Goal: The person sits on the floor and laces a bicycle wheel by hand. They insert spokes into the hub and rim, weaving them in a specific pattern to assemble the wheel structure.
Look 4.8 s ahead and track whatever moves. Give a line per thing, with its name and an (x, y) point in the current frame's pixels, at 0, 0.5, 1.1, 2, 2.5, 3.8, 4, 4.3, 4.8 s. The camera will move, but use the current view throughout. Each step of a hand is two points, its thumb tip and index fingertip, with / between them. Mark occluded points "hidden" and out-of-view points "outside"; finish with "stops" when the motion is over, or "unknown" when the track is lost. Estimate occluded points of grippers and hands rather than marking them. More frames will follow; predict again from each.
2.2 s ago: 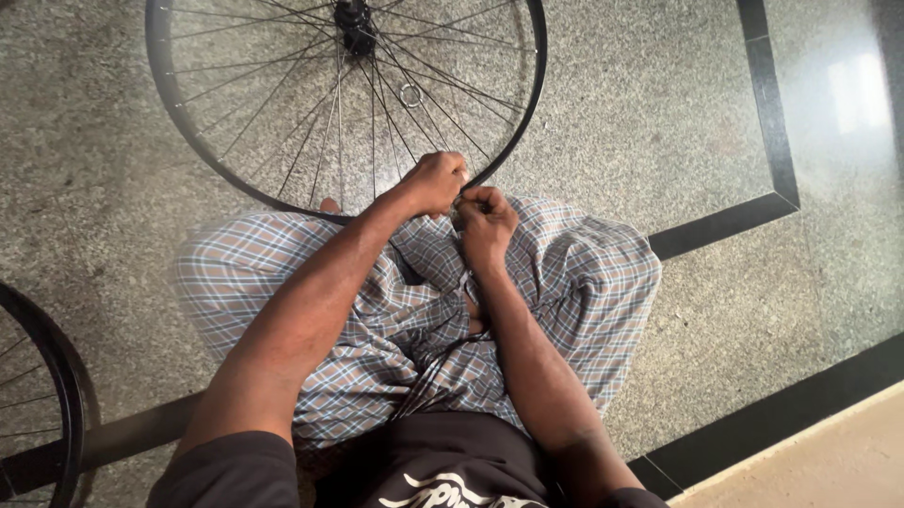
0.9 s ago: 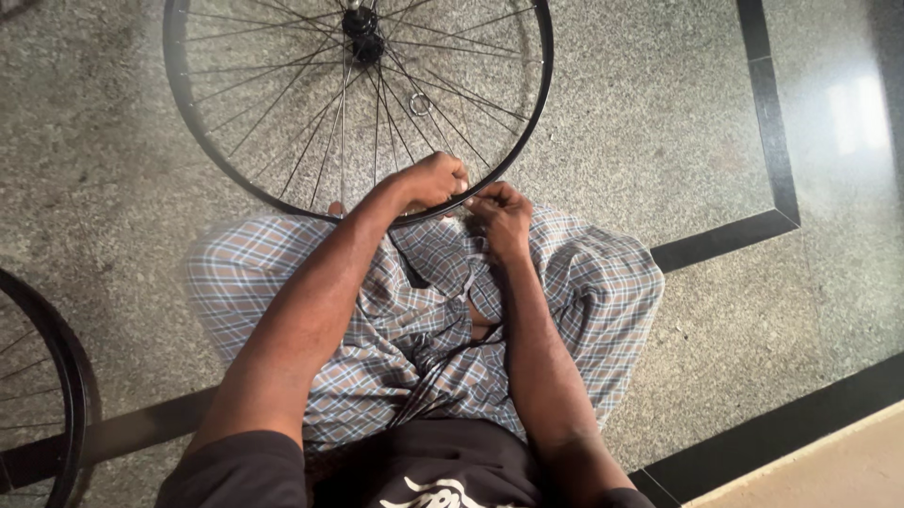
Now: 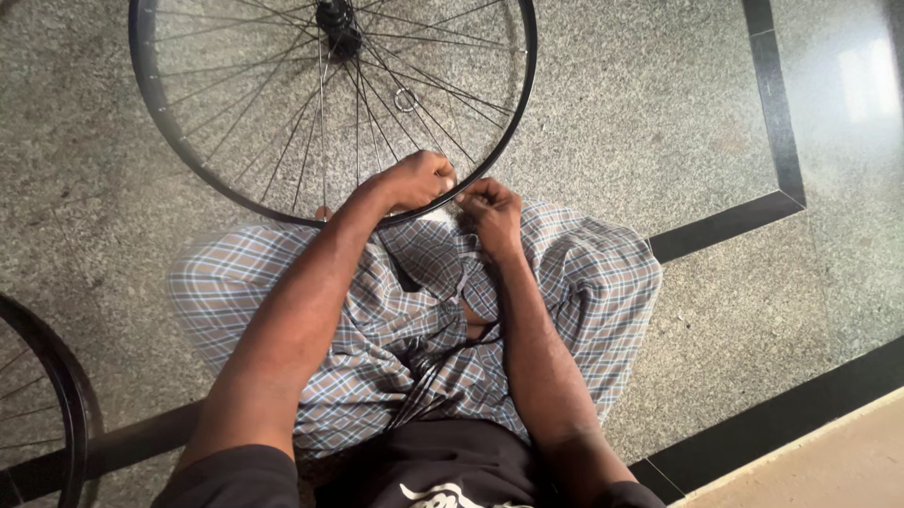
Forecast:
black spoked bicycle wheel: (335, 31) (334, 34) (357, 46) (359, 50) (359, 43) (364, 48) (358, 45) stops
left hand: (460, 186)/(453, 188) (452, 179)/(445, 183) (407, 215)/(397, 220) (436, 228)/(436, 218) (429, 230)/(421, 233) (412, 115)/(387, 93) (415, 112)/(382, 85) (422, 112)/(388, 91) (410, 103)/(406, 129)
right hand: (459, 200)/(465, 199) (459, 197)/(463, 196) (466, 198)/(472, 199) (390, 96)/(406, 92) (419, 157)/(430, 163) (420, 181)/(424, 162) (424, 179)/(423, 164) (430, 169)/(426, 170) (430, 178)/(439, 194)

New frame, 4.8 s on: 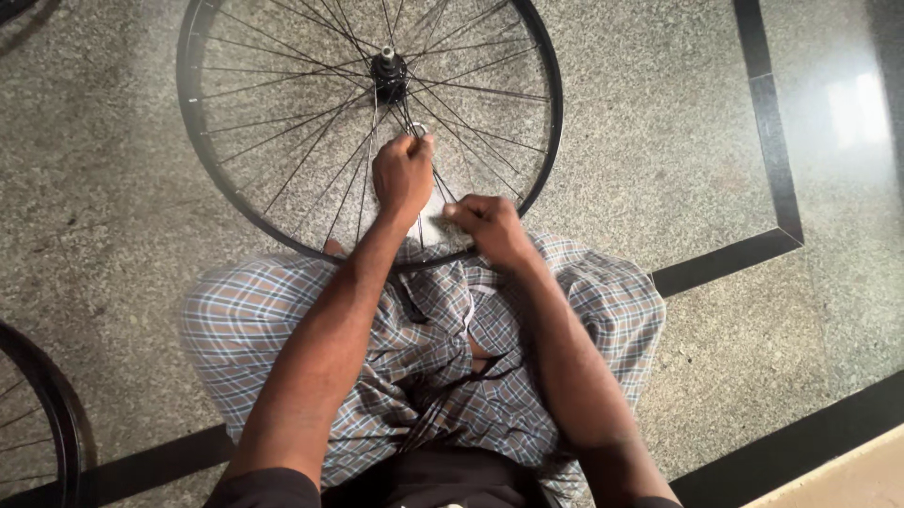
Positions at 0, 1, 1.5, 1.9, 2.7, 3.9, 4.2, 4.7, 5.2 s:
black spoked bicycle wheel: (379, 82) (389, 82) (392, 74) (388, 81) (395, 75) (400, 74) stops
left hand: (428, 135)/(424, 160) (415, 152)/(411, 142) (417, 146)/(418, 140) (441, 157)/(436, 152) (464, 217)/(456, 205) (485, 202)/(472, 192) (483, 201)/(472, 195) (482, 211)/(472, 204) (489, 213)/(466, 226)
right hand: (448, 209)/(455, 224) (426, 260)/(438, 260) (446, 355)/(442, 358) (526, 242)/(519, 226) (482, 255)/(479, 248) (484, 236)/(495, 239) stops

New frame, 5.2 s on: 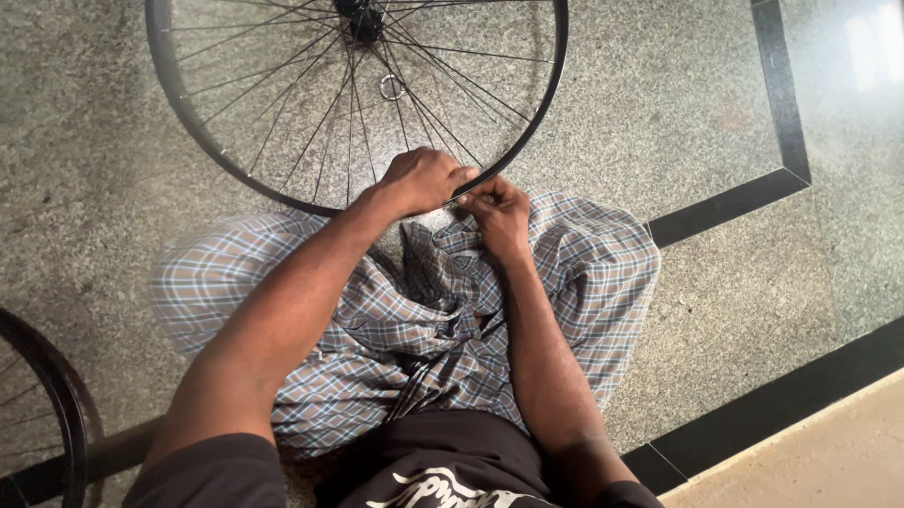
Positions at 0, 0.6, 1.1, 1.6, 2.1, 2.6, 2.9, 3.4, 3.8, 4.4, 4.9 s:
black spoked bicycle wheel: (362, 24) (359, 26) (355, 29) (355, 30) (343, 32) (344, 31) (335, 36) (322, 35) (329, 33) stops
left hand: (465, 175)/(443, 190) (461, 176)/(443, 188) (458, 182)/(445, 190) (444, 161)/(445, 168) (427, 177)/(411, 152) (436, 154)/(423, 147) (433, 172)/(436, 168) (444, 165)/(443, 171) (453, 173)/(445, 183) (419, 139)/(428, 137) (443, 149)/(438, 152)
right hand: (462, 196)/(470, 196) (462, 198)/(466, 199) (458, 200)/(463, 201) (454, 198)/(461, 197) (437, 206)/(441, 209) (427, 210)/(433, 214) (409, 230)/(407, 231) (505, 196)/(500, 180) (481, 202)/(479, 194) (500, 176)/(495, 172) (486, 175)/(477, 176)

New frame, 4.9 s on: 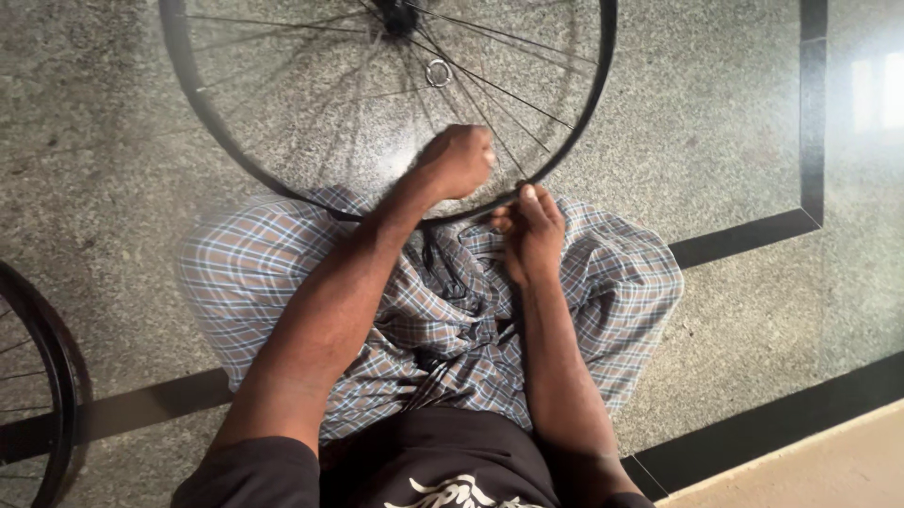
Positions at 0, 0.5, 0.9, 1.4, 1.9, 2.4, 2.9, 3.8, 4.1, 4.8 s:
black spoked bicycle wheel: (393, 21) (400, 25) (402, 29) (398, 18) (398, 16) (409, 17) (399, 16) (414, 32) (405, 28) (453, 47)
left hand: (487, 157)/(481, 158) (497, 164)/(493, 164) (500, 160)/(500, 160) (412, 84)/(408, 77) (418, 87)/(423, 93) (429, 101)/(430, 116) (441, 101)/(439, 114) (437, 83)/(438, 94) (436, 70)/(441, 96) (450, 83)/(463, 91)
right hand: (530, 189)/(520, 190) (543, 186)/(531, 186) (548, 184)/(535, 180) (539, 182)/(528, 188) (539, 186)/(528, 193) (574, 158)/(567, 170) (482, 194)/(491, 161) outside (619, 160)/(603, 167) (459, 135)/(464, 125)

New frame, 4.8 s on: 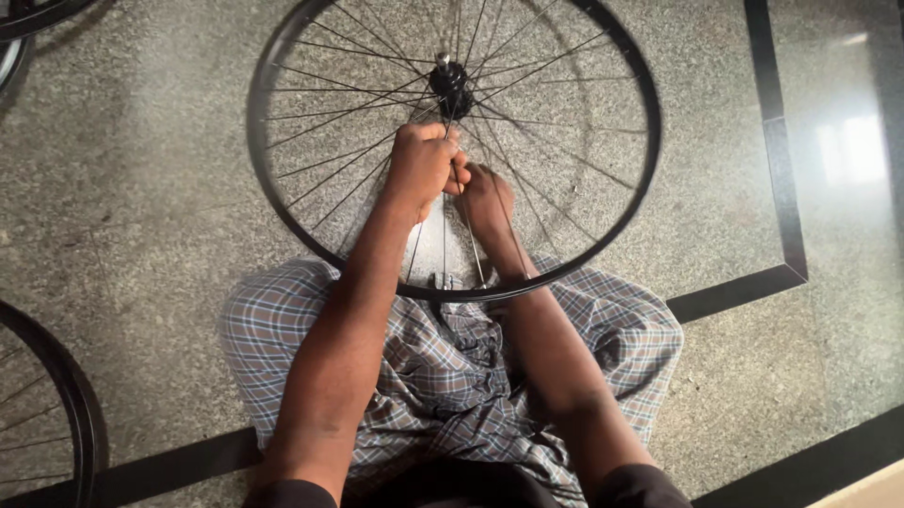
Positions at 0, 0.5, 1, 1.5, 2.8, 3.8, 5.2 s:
black spoked bicycle wheel: (453, 110) (457, 111) (446, 122) (473, 119) (437, 110) (438, 106) (429, 127)
left hand: (451, 140)/(463, 147) (452, 146)/(463, 144) (448, 166)/(457, 163) (488, 229)/(480, 205) (443, 156)/(454, 155) (454, 138)/(442, 106) (460, 112)/(456, 122)
right hand: (458, 183)/(463, 174) (544, 247)/(552, 247) (579, 259)/(571, 262) (567, 241)/(561, 232) (451, 233)/(446, 235) (482, 240)/(482, 235) (469, 221)/(464, 214)

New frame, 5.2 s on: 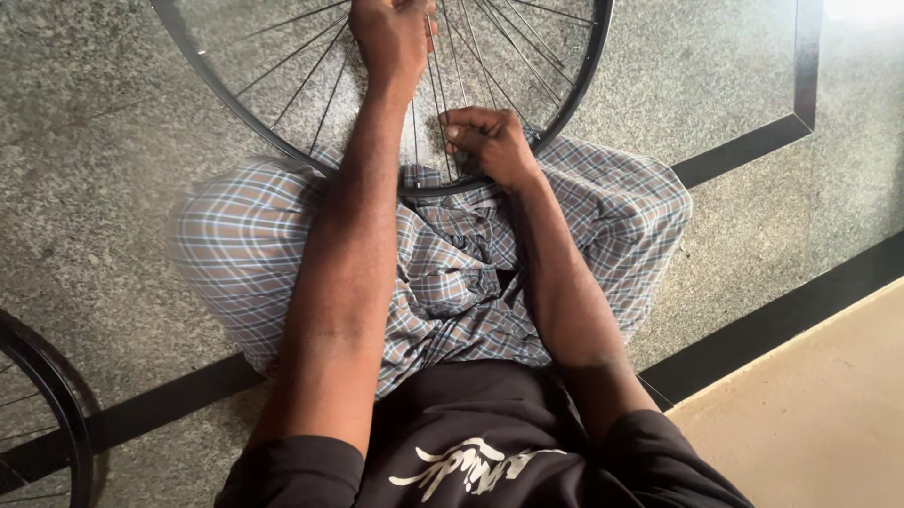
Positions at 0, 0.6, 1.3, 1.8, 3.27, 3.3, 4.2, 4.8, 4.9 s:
black spoked bicycle wheel: (388, 7) outside outside outside outside outside outside outside outside
thin black wheel spoke: (441, 92) (443, 84) (479, 70) (469, 72) (463, 71) (464, 73) (465, 58) (492, 61) (497, 62)
left hand: outside outside (414, 5)/outside (412, 0)/outside (449, 62)/(441, 48) (446, 61)/(437, 46) (438, 109)/(439, 99) (418, 92)/(407, 82) (423, 91)/(412, 80)
right hand: (450, 131)/(443, 122) (456, 140)/(451, 135) (501, 128)/(496, 121) (483, 124)/(480, 122) (476, 134)/(474, 123) (476, 133)/(474, 123) (471, 125)/(470, 119) (481, 123)/(479, 120) (487, 120)/(484, 116)

